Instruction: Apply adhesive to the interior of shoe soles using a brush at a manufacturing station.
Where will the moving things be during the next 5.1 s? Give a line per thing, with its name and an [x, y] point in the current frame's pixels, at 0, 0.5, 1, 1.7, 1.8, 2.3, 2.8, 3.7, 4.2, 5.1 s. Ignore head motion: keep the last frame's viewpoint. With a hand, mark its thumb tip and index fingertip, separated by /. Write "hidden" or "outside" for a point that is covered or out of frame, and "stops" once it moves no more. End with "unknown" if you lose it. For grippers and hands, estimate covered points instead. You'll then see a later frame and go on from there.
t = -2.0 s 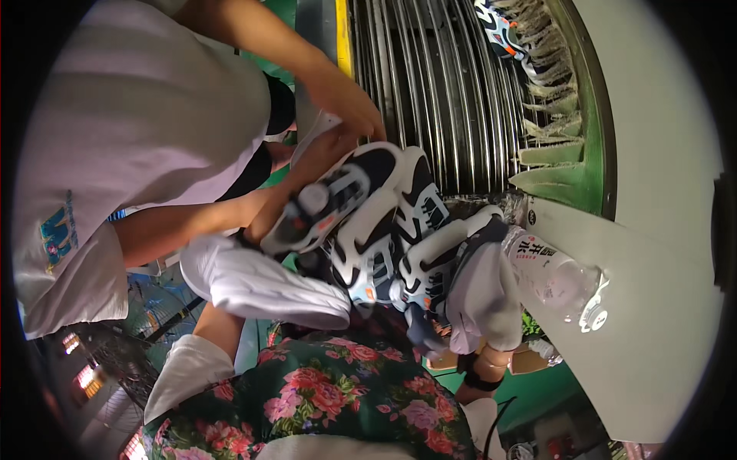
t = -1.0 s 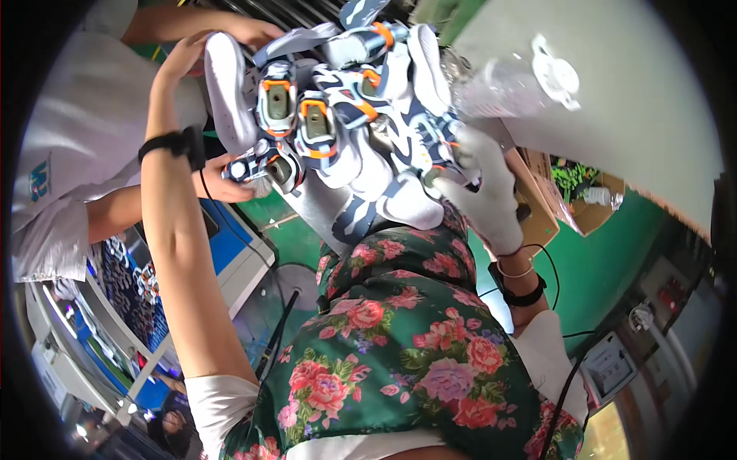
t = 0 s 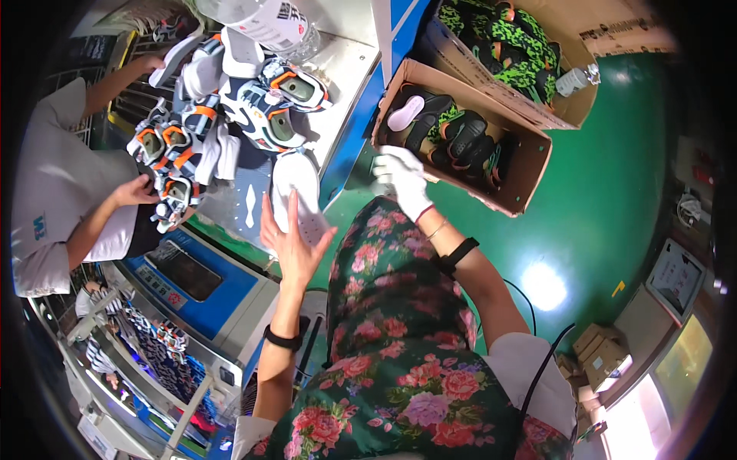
white shoe sole: [297, 195] [237, 258] [238, 251] [245, 212] [249, 206] hidden hidden hidden hidden hidden
white shoe sole: [405, 113] [397, 115] [388, 114] [446, 116] [384, 99] [246, 309] hidden hidden hidden hidden
left hand: [319, 233]/[273, 199] [266, 260]/[202, 257] [259, 256]/[222, 247] [283, 227]/[253, 225] [287, 222]/[256, 219] [395, 337]/[386, 335] [510, 378]/[513, 369] [426, 437]/[426, 435] [389, 451]/[390, 450] outside
right hand: [382, 156]/[379, 145] [386, 118]/[386, 122] [403, 109]/[405, 98] [446, 109]/[452, 85] [383, 98]/[392, 46] [332, 343]/[319, 336] [435, 425]/[432, 421] outside outside outside

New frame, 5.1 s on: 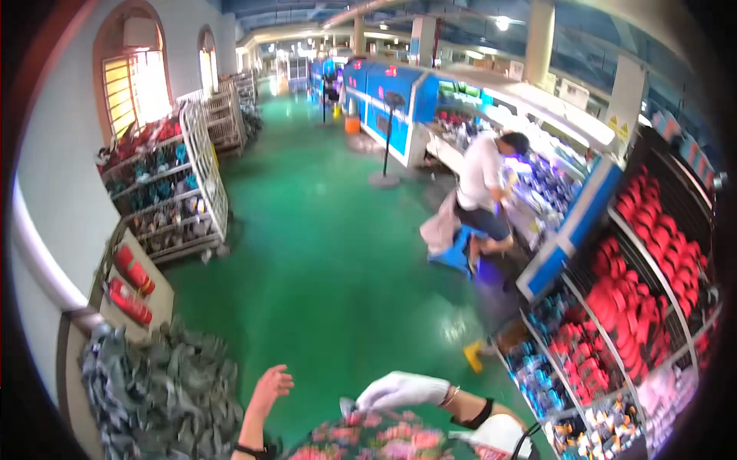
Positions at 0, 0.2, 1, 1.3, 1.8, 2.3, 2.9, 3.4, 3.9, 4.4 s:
left hand: [278, 380]/[283, 375] [281, 343]/[280, 337] [264, 99]/[267, 96] unknown
right hand: [370, 407]/[357, 404] [268, 274]/[264, 277] [287, 151]/[287, 154] [288, 144]/[289, 146] [308, 134]/[311, 135] [297, 115]/[296, 116] [285, 95]/[285, 96] [289, 68]/[290, 64] [300, 64]/[301, 62] [317, 70]/[317, 70]

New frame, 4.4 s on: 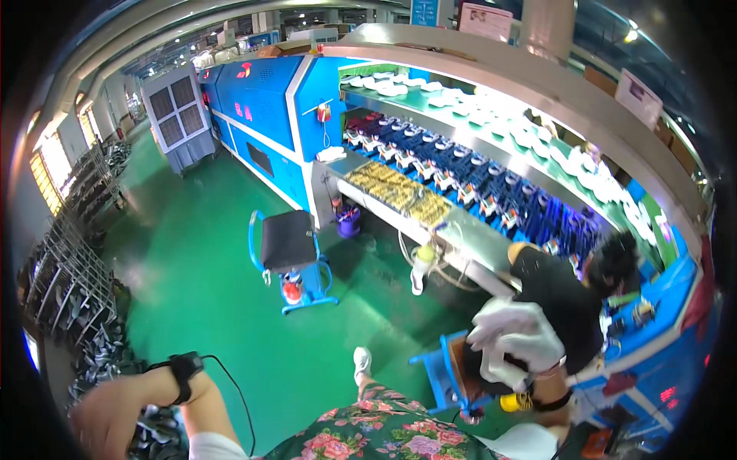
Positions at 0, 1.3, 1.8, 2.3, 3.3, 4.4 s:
white shoe sole: hidden hidden hidden [418, 277] [407, 291] [444, 230]
right hand: [490, 343]/[475, 319] [410, 206]/[405, 198] [366, 243]/[365, 244] [411, 282]/[418, 286] [394, 297]/[404, 301] [406, 228]/[432, 241]

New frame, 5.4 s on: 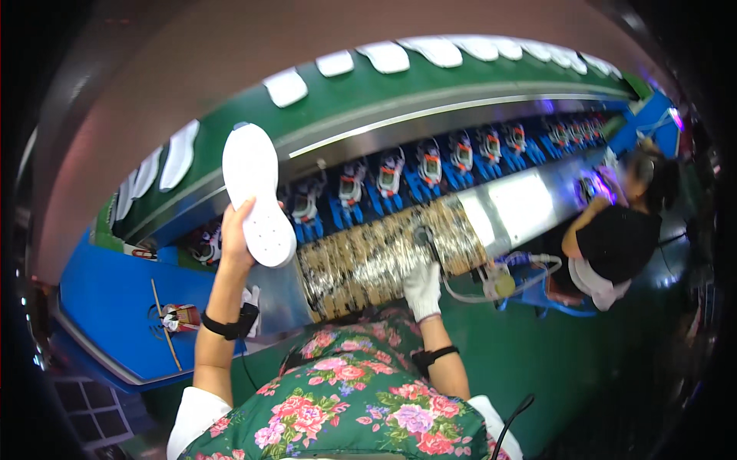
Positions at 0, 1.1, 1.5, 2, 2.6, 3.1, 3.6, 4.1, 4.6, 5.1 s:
glue brush with feed hose: [431, 244] [436, 245] [435, 229] [371, 262] [305, 247] [310, 237] [300, 291] [296, 279] [316, 280] [322, 290]
white shoe sole: hidden hidden [270, 197] [367, 274] [316, 262] [327, 272] [322, 268] [303, 258] [293, 245] [296, 234]
left hand: [251, 197]/[264, 189] [297, 75]/[301, 69] [267, 214]/[282, 193] [326, 269]/[368, 251] [272, 259]/[318, 233] [279, 260]/[332, 237] [273, 267]/[323, 238] [256, 257]/[311, 230] [246, 249]/[318, 236] [239, 227]/[309, 209]
right hand: [440, 264]/[417, 259] [428, 243]/[439, 242] [440, 231]/[434, 223] [381, 271]/[374, 255] [314, 260]/[304, 248] [319, 259]/[305, 253] [319, 293]/[304, 290] [325, 301]/[301, 291] [341, 307]/[319, 296] [343, 314]/[327, 307]

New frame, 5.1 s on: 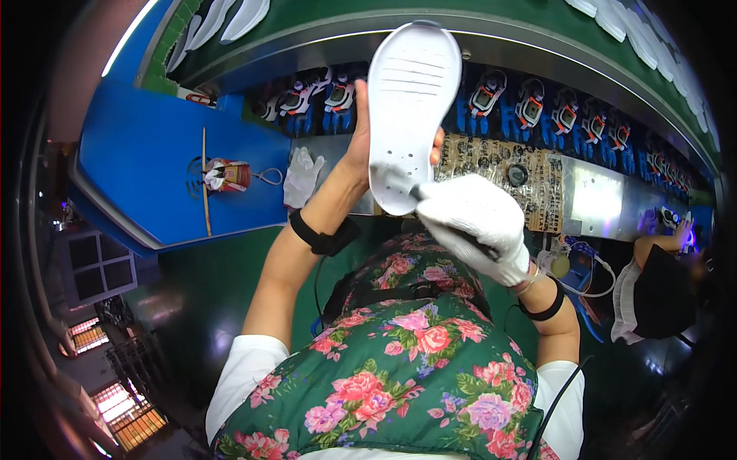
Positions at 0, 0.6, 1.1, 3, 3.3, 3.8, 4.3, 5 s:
glue brush with feed hose: [419, 192] [430, 199] [496, 91] [447, 181] [415, 212] [422, 200] [441, 195] [489, 160]
white shoe sole: [409, 117] [449, 129] [395, 23] hidden hidden hidden hidden hidden
white shoe sole: hidden hidden hidden [417, 114] [409, 110] [431, 107] [430, 108] outside
left hand: [341, 84]/[436, 97] [416, 76]/[473, 115] [348, 23]/[387, 1] [373, 116]/[450, 108] [352, 106]/[436, 99] [369, 105]/[445, 104] [387, 103]/[444, 106] [247, 40]/[293, 10]
right hand: [431, 230]/[422, 216] [447, 226]/[440, 213] [527, 103]/[513, 85] [454, 222]/[450, 207] [435, 241]/[427, 227] [440, 237]/[429, 222] [451, 210]/[448, 193] [506, 166]/[505, 151]

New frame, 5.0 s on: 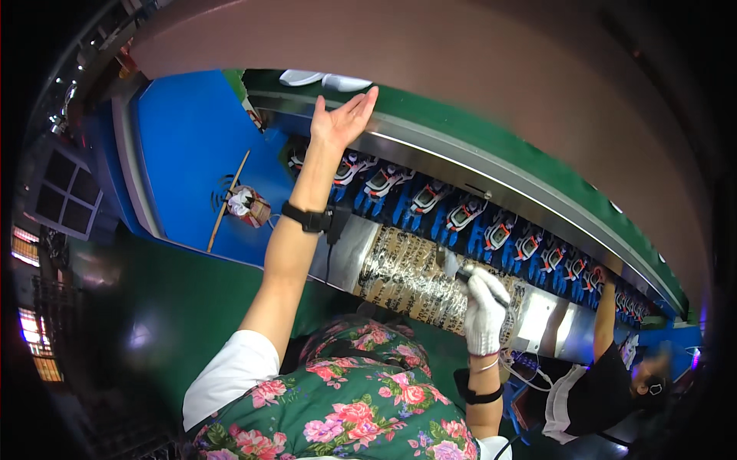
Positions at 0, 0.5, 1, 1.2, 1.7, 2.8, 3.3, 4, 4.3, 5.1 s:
glue brush with feed hose: [465, 275] [500, 307] [519, 298] [510, 280] [471, 275] [461, 280] [423, 316] [440, 303] [507, 275] [502, 281]
white shoe sole: hidden hidden [440, 181] [449, 244] [444, 271] [430, 263] [430, 237] [456, 253] [479, 141] hidden
left hand: [323, 97]/[369, 93] [540, 142]/[533, 124] [436, 219]/[423, 171] [433, 262]/[444, 230] [398, 254]/[455, 256] [394, 229]/[448, 241] [391, 211]/[446, 258] [446, 206]/[474, 253] [461, 120]/[498, 128] [431, 264]/[478, 272]
right hand: [477, 282]/[479, 271] [510, 315]/[510, 305] [531, 306]/[529, 293] [523, 288]/[521, 272] [477, 290]/[484, 274] [456, 307]/[460, 296] [434, 332]/[437, 321] [440, 328]/[440, 322] [520, 283]/[518, 267] [506, 296]/[515, 281]

